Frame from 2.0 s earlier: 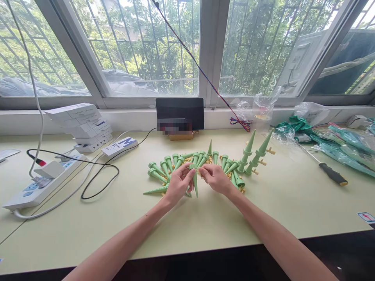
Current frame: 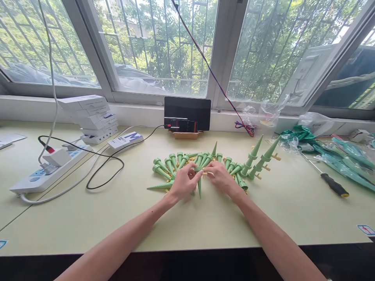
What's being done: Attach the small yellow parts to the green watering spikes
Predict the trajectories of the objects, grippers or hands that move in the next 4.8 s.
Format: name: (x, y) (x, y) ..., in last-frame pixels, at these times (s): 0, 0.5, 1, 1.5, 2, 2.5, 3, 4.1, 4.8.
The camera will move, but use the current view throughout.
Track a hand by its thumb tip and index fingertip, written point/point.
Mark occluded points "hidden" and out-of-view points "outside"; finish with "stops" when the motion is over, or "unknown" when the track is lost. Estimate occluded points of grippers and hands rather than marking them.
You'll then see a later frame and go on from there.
green watering spike: (199, 183) (203, 191) stops
small yellow valve part: (204, 173) (208, 172) (205, 170) (204, 171) (204, 170) hidden hidden (210, 160) (211, 161)
left hand: (205, 172)/(200, 170) (205, 179)/(203, 180) (202, 171)/(202, 176) (203, 174)/(203, 179) (203, 174)/(203, 178) (203, 178)/(204, 177) (202, 172)/(203, 175) (202, 172)/(202, 175) (202, 177)/(203, 178)
right hand: (206, 172)/(202, 176) (208, 173)/(205, 174) (208, 170)/(205, 170) (208, 172)/(204, 175) (208, 168)/(207, 171) (204, 169)/(199, 171) (203, 168)/(202, 171) (214, 159)/(210, 162) (213, 158)/(210, 163)

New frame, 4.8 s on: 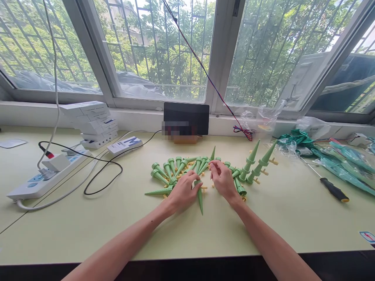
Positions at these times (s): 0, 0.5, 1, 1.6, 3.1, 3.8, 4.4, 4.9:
green watering spike: (199, 195) (195, 184) (194, 180) (194, 181) stops
small yellow valve part: (209, 165) (209, 166) (203, 171) (200, 173) stops
left hand: (201, 182)/(201, 183) (197, 173)/(198, 173) (195, 169)/(194, 169) (196, 171)/(196, 169) (201, 177)/(201, 169) stops
right hand: (212, 163)/(209, 167) (212, 164)/(208, 167) (206, 168)/(205, 170) (202, 172)/(201, 173) (203, 169)/(206, 182) (202, 171)/(203, 173) (202, 171)/(202, 173) (203, 169)/(206, 178)

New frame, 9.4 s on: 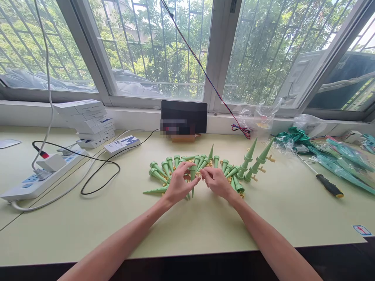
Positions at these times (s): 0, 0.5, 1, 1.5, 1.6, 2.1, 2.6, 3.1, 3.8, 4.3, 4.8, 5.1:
right hand: (201, 170)/(206, 181) (200, 172)/(201, 175) (201, 170)/(206, 181) (199, 172)/(200, 173) (200, 172)/(201, 174) (202, 170)/(204, 179) (202, 169)/(207, 180) (200, 172)/(200, 175) (202, 171)/(202, 178) (202, 171)/(205, 180) stops

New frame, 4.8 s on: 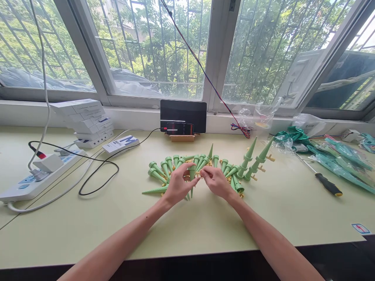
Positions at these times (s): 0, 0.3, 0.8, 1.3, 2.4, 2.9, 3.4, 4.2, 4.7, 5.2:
green watering spike: (192, 180) (192, 180) (192, 177) (194, 173) (195, 166) (199, 171) (200, 173) (203, 171) (219, 144) hidden
left hand: (200, 178)/(197, 166) (201, 178)/(197, 165) (196, 168)/(198, 166) (197, 172)/(199, 165) (199, 173)/(199, 170) (201, 179)/(195, 176) (201, 183)/(194, 178) (200, 179)/(195, 180) (199, 180)/(197, 187) (200, 182)/(198, 189)
right hand: (201, 171)/(206, 180) (201, 170)/(204, 179) (200, 169)/(205, 180) (201, 166)/(205, 179) (204, 165)/(201, 162) (201, 167)/(201, 169) (204, 165)/(203, 169) (205, 165)/(205, 169) (220, 140)/(220, 140) unknown

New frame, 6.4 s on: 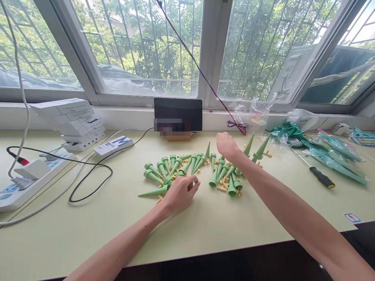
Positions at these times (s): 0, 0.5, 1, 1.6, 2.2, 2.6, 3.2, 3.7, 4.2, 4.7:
green watering spike: (185, 167) (185, 167) (185, 167) (185, 167) (185, 167) (185, 166) (185, 165) (185, 165) (180, 161) (173, 157)
small yellow valve part: (207, 163) (207, 163) (207, 163) (208, 164) (209, 165) (197, 176) (195, 171) (198, 170) (200, 170) (202, 170)
left hand: (198, 183)/(197, 190) (196, 180)/(196, 185) (201, 187)/(200, 192) (202, 187)/(200, 193) (199, 184)/(200, 187) (192, 178)/(198, 169) (192, 174)/(195, 180) (192, 170)/(191, 173) (187, 164)/(182, 173) (180, 159)/(180, 166)
right hand: (222, 145)/(218, 145) (208, 161)/(209, 161) (210, 163)/(211, 159) (212, 165)/(210, 161) (210, 167)/(209, 165) (198, 177)/(200, 175) (194, 174)/(197, 173) (199, 165)/(199, 170) (198, 169)/(196, 171) (201, 171)/(197, 169)

